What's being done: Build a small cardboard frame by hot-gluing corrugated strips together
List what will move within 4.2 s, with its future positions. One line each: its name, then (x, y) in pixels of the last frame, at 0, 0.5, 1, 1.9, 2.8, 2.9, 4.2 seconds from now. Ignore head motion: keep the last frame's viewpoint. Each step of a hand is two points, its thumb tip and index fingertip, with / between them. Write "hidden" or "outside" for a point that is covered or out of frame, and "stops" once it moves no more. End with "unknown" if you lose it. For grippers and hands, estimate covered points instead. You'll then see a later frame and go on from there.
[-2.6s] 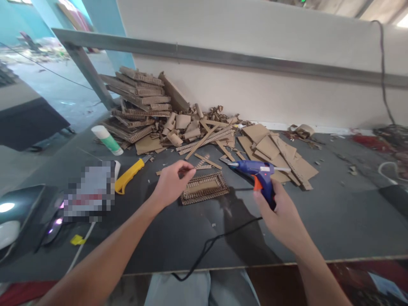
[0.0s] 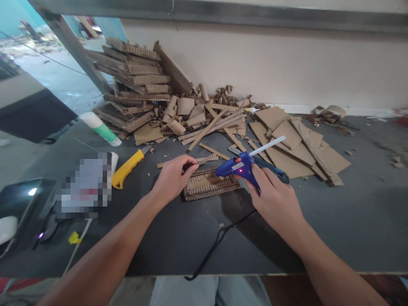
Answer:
blue hot glue gun: (241, 168) (250, 166) (245, 168) (236, 168) (238, 168) (237, 168) (286, 178)
right hand: (248, 178)/(248, 166) (262, 178)/(260, 164) (257, 179)/(254, 165) (249, 177)/(245, 164) (246, 179)/(247, 166) (247, 178)/(247, 165) (282, 192)/(289, 185)

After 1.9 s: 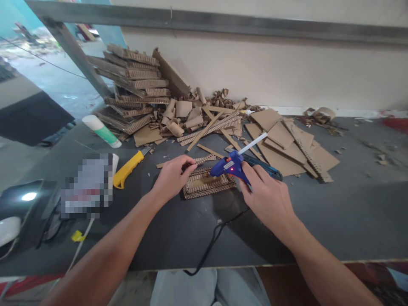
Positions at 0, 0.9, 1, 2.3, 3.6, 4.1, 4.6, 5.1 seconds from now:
blue hot glue gun: (232, 167) (234, 167) (233, 167) (279, 176) (277, 193) stops
left hand: (195, 165)/(196, 166) (195, 166)/(196, 166) (196, 166)/(196, 166) (198, 168)/(198, 166) (203, 180)/(203, 179) (192, 167)/(194, 167) (192, 168)/(197, 169) (199, 176)/(198, 171)
right hand: (244, 175)/(241, 163) (242, 177)/(243, 165) (243, 176)/(242, 164) (276, 189)/(282, 183) (208, 175)/(208, 181) (208, 178)/(207, 182) (208, 175)/(207, 178) (217, 167)/(212, 168)

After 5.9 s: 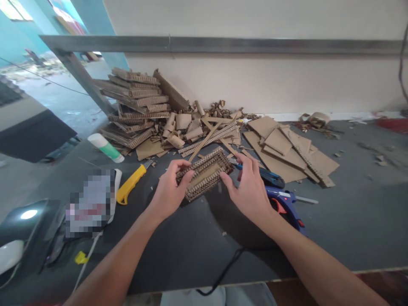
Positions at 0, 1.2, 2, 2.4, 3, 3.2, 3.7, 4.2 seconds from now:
rectangular corrugated cardboard frame: (205, 174) (208, 191) (206, 193) (202, 196) (206, 193) stops
left hand: (191, 171)/(189, 165) (210, 196)/(206, 195) (210, 198)/(209, 197) (208, 190)/(208, 188) (209, 189)/(209, 184) (211, 190)/(209, 185) (209, 190)/(208, 183) (209, 190)/(207, 187)
right hand: (223, 173)/(234, 155) (225, 178)/(215, 179) (221, 182)/(212, 184) (216, 185)/(208, 184) (220, 178)/(222, 168) (220, 178)/(222, 168) (226, 179)/(216, 179) (221, 179)/(215, 180)

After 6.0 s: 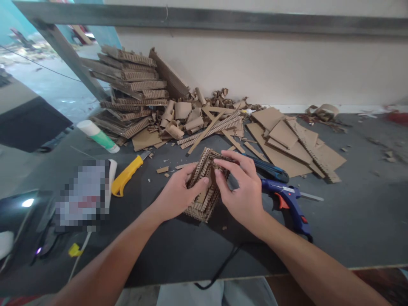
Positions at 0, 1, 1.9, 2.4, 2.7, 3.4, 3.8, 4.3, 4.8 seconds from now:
rectangular corrugated cardboard frame: (205, 184) (202, 168) (195, 201) (194, 197) (194, 189) (199, 202) (201, 214) (212, 196) (214, 199)
narrow corrugated cardboard strip: hidden hidden hidden (221, 144) (220, 144) (233, 127) (219, 160) (216, 199) (214, 197)
left hand: (210, 178)/(210, 170) (206, 169)/(204, 161) (198, 165)/(197, 167) (197, 162)/(191, 165) (187, 157)/(181, 160) (192, 166)/(184, 171) (195, 172)/(194, 170) (191, 168)/(196, 168) (200, 168)/(201, 171)
right hand: (220, 171)/(215, 164) (214, 181)/(215, 157) (223, 169)/(218, 158) (224, 168)/(225, 166) (229, 166)/(230, 158) (259, 155)/(254, 144) (247, 171)/(244, 179) (249, 224)/(242, 223) (244, 213)/(237, 210)

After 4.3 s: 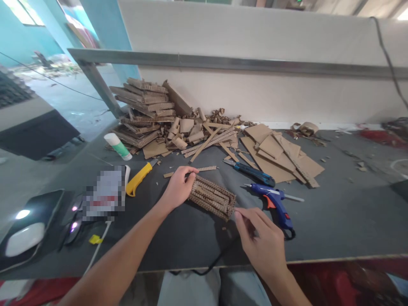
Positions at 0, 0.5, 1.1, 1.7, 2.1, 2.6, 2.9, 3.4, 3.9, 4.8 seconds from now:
rectangular corrugated cardboard frame: (211, 197) (212, 198) (213, 198) (210, 196) (207, 195) (204, 201) (203, 203) stops
narrow corrugated cardboard strip: (214, 196) (212, 195) (213, 197) (211, 193) (208, 183) (208, 188) (205, 197) (207, 199) (207, 200) (205, 203)
left hand: (194, 173)/(197, 173) (201, 172)/(201, 175) (203, 173)/(201, 177) (208, 187)/(198, 177) (209, 186)/(195, 181) (206, 189)/(206, 192) (209, 192)/(207, 193) (207, 190)/(205, 193) (208, 189)/(205, 193) (208, 193)/(209, 197)
right hand: (239, 214)/(234, 214) (236, 207)/(231, 206) (233, 206)/(231, 206) (232, 200)/(229, 203) (228, 187)/(227, 192) (221, 185)/(222, 189) (219, 188)/(219, 192) (223, 188)/(222, 192) (220, 193)/(220, 197) (218, 194)/(218, 196)

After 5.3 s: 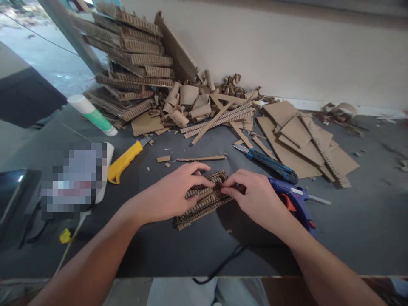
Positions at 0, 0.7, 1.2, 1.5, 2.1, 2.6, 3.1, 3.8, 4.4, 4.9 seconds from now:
narrow corrugated cardboard strip: (204, 197) (205, 197) (208, 198) (207, 198) (207, 198) (207, 199) (207, 184) hidden hidden hidden
left hand: (199, 195)/(214, 188) (202, 191)/(214, 188) (212, 187)/(209, 192) (211, 187)/(208, 194) (211, 187)/(209, 193) (211, 186)/(209, 192) (213, 184)/(214, 179) (215, 183)/(216, 182) (216, 186)/(219, 188) (218, 188)/(226, 189)
right hand: (225, 189)/(224, 193) (225, 190)/(225, 192) (229, 186)/(224, 191) (228, 186)/(224, 190) (228, 185)/(223, 190) (229, 184)/(223, 189) (229, 184)/(225, 187) (228, 182)/(222, 184) (227, 186)/(222, 188) (245, 163)/(243, 165)

